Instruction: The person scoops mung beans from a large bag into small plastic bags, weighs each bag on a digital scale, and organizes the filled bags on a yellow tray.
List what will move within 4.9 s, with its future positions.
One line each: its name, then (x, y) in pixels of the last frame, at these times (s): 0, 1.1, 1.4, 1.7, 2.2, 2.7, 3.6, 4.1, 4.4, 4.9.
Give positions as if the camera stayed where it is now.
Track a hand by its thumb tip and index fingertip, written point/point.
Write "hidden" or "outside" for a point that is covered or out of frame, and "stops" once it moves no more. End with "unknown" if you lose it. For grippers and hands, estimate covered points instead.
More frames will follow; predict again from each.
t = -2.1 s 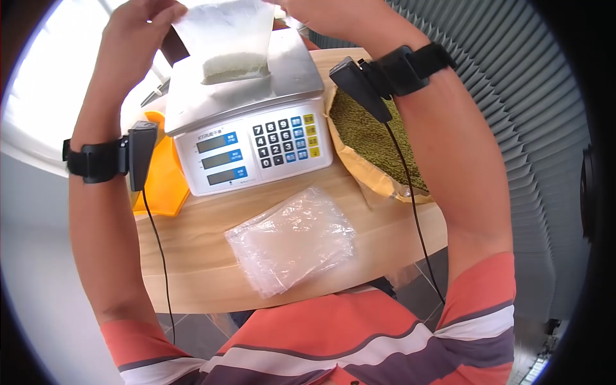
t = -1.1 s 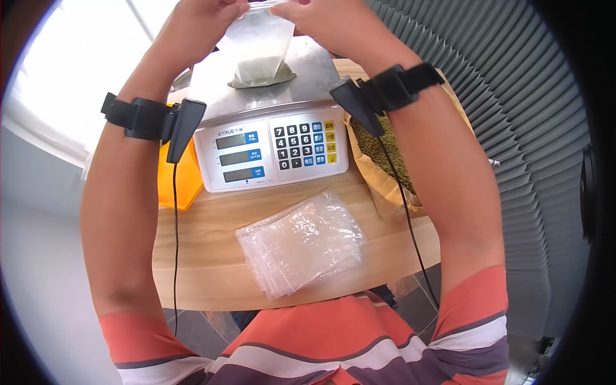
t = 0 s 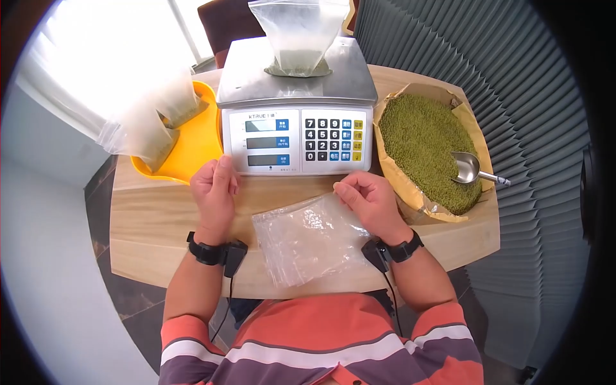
clear zip bag of mung beans: (299, 37) (299, 37) (299, 37) (301, 36) (182, 45) (160, 130) (165, 138) stops
clear zip bag: (310, 239) (310, 239) (310, 239) (310, 239) (310, 239) (310, 239) (310, 239) (321, 235) (325, 227) (327, 216)
left hand: (223, 157)/(227, 184) (204, 145)/(204, 148) (260, 13)/outside (294, 8)/outside (151, 6)/(146, 14) (145, 111)/(144, 120) (172, 134)/(167, 117) (289, 229)/(279, 218) (289, 230)/(281, 223) (311, 223)/(299, 227)
right hand: (336, 189)/(337, 196) (342, 186)/(344, 194) (341, 189)/(343, 195) (341, 191)/(344, 197) (338, 191)/(341, 197) (338, 190)/(343, 196) (345, 191)/(348, 196) (382, 226)/(383, 227) (391, 233)/(391, 233) (379, 268)/(388, 239)

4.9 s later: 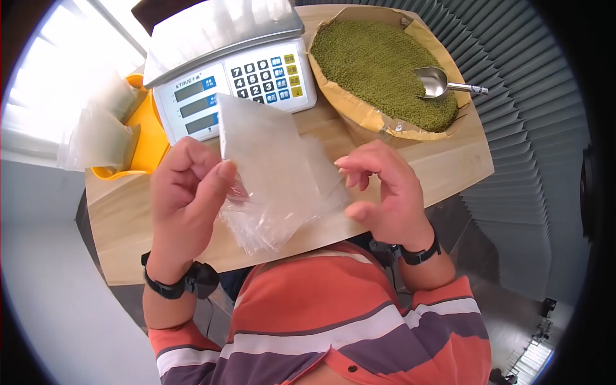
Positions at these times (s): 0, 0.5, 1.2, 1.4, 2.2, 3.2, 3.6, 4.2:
clear zip bag: (262, 159) (258, 99) (359, 44) (400, 27) (408, 43) (381, 61) (383, 59) (381, 52)
left hand: (232, 168)/(220, 176) (262, 116)/(241, 131) (377, 40)/(358, 30) (399, 23)/(386, 8) (379, 49)/(373, 46) (385, 74)/(383, 74) (373, 76)/(373, 77) (374, 69)/(369, 71)
right hand: (335, 206)/(340, 169) (327, 165)/(333, 128) (417, 62)/(418, 59) (436, 59)/(445, 63) (439, 69)/(444, 65) (429, 79)/(427, 86) (438, 84)/(439, 74) (460, 94)/(462, 93)

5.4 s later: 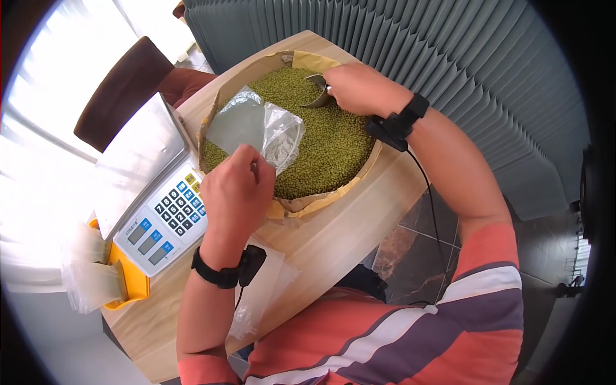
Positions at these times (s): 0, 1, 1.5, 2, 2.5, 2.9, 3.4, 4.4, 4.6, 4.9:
metal scoop: (318, 90) (333, 101) (311, 127) (312, 102) (347, 117) (320, 115) (347, 104) (361, 104) (333, 109) (332, 110)
left hand: (261, 162)/(254, 168) (263, 145)/(251, 154) (279, 147)/(272, 152) (253, 129)/(242, 144) (245, 134)/(240, 151) (250, 135)/(242, 152) (250, 134)/(244, 151) (249, 135)/(238, 150) stops
right hand: (336, 94)/(340, 92) (383, 117)/(384, 115) (354, 123)/(358, 121) (359, 86)/(357, 77) (376, 111)/(378, 108) (350, 117)/(353, 115) (393, 116)/(388, 114) (390, 94)/(394, 91) (359, 108)/(359, 101) (314, 124)/(293, 120)

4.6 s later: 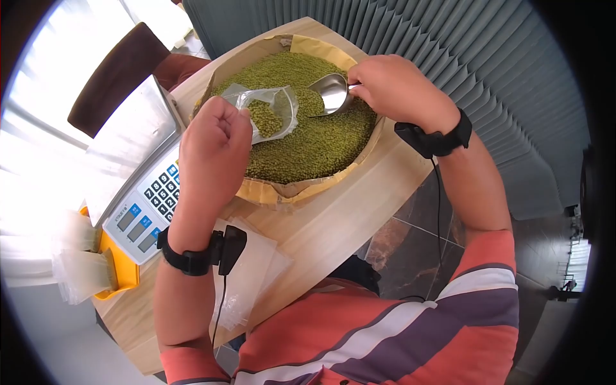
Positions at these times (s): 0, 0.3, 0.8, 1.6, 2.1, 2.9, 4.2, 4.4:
clear zip bag: (261, 113) (260, 112) (250, 77) (269, 105) (262, 82) (119, 155) (91, 148) (91, 148)
left hand: (244, 116)/(231, 132) (244, 118)/(232, 131) (195, 53)/(182, 61) (198, 102)/(192, 95) (181, 73)/(185, 39) (42, 144)/(44, 150) (181, 272)/(181, 278) (196, 274)/(194, 276)
right hand: (358, 94)/(359, 87) (312, 106)/(290, 101) (299, 36)/(303, 35) (311, 64)/(311, 62) (316, 32)/(319, 34) (112, 57)/(121, 59) (197, 258)/(202, 254) (203, 259)/(211, 257)

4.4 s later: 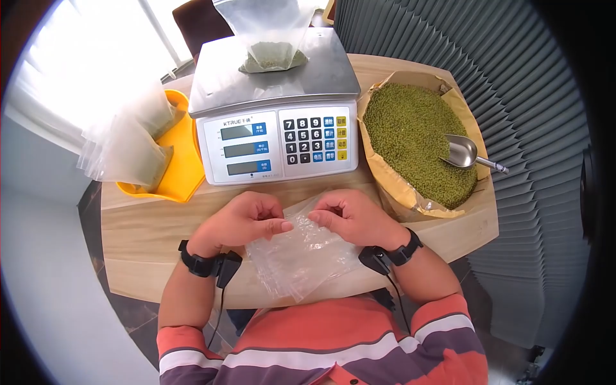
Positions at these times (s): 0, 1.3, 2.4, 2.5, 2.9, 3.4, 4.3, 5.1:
clear zip bag: (269, 34) (269, 34) (269, 34) (269, 34) (269, 34) (269, 34) (269, 34) (251, 20)
clear zip bag: (301, 252) (305, 247) (297, 232) stops
left hand: (289, 229)/(279, 230) (263, 240)/(256, 228) (246, 179)/(236, 196) (240, 175)/(229, 197) (223, 176)/(220, 195) (217, 176)/(217, 194) (197, 145)/(201, 146) outside
right hand: (312, 218)/(313, 221) (318, 215)/(317, 217) (328, 200)/(329, 205) (328, 199)/(329, 204) (329, 198)/(329, 203) (328, 199)/(329, 204) (329, 199)/(331, 203) (326, 211)/(330, 212)

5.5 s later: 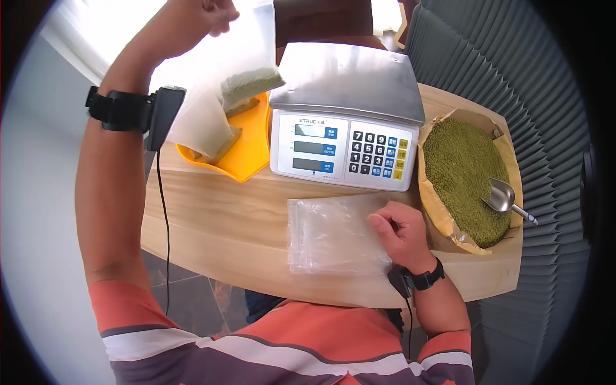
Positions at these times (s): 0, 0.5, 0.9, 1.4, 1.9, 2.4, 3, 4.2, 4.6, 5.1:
clear zip bag: (241, 60) (223, 90) (223, 92) (219, 96) (232, 99) stops
clear zip bag: (339, 234) (339, 234) (339, 234) (339, 234) (339, 234) (347, 230) (371, 231) (460, 159) (467, 161) (456, 138)
left hand: (230, 15)/(224, 20) (219, 63)/(217, 68) (215, 63)/(214, 62) (217, 61)/(216, 55) (332, 255)/(338, 241) (333, 265)/(340, 256) (354, 264)/(365, 260) (470, 190)/(466, 187) (477, 176)/(472, 174) (462, 168)/(461, 166)
right hand: (372, 219)/(375, 223) (374, 218)/(377, 221) (376, 220)/(379, 224) (376, 226)/(380, 229) (435, 230)/(406, 237) (439, 264)/(413, 269) (362, 298)/(379, 246) (488, 192)/(481, 186) (496, 190)/(488, 190) (530, 203)/(533, 202)

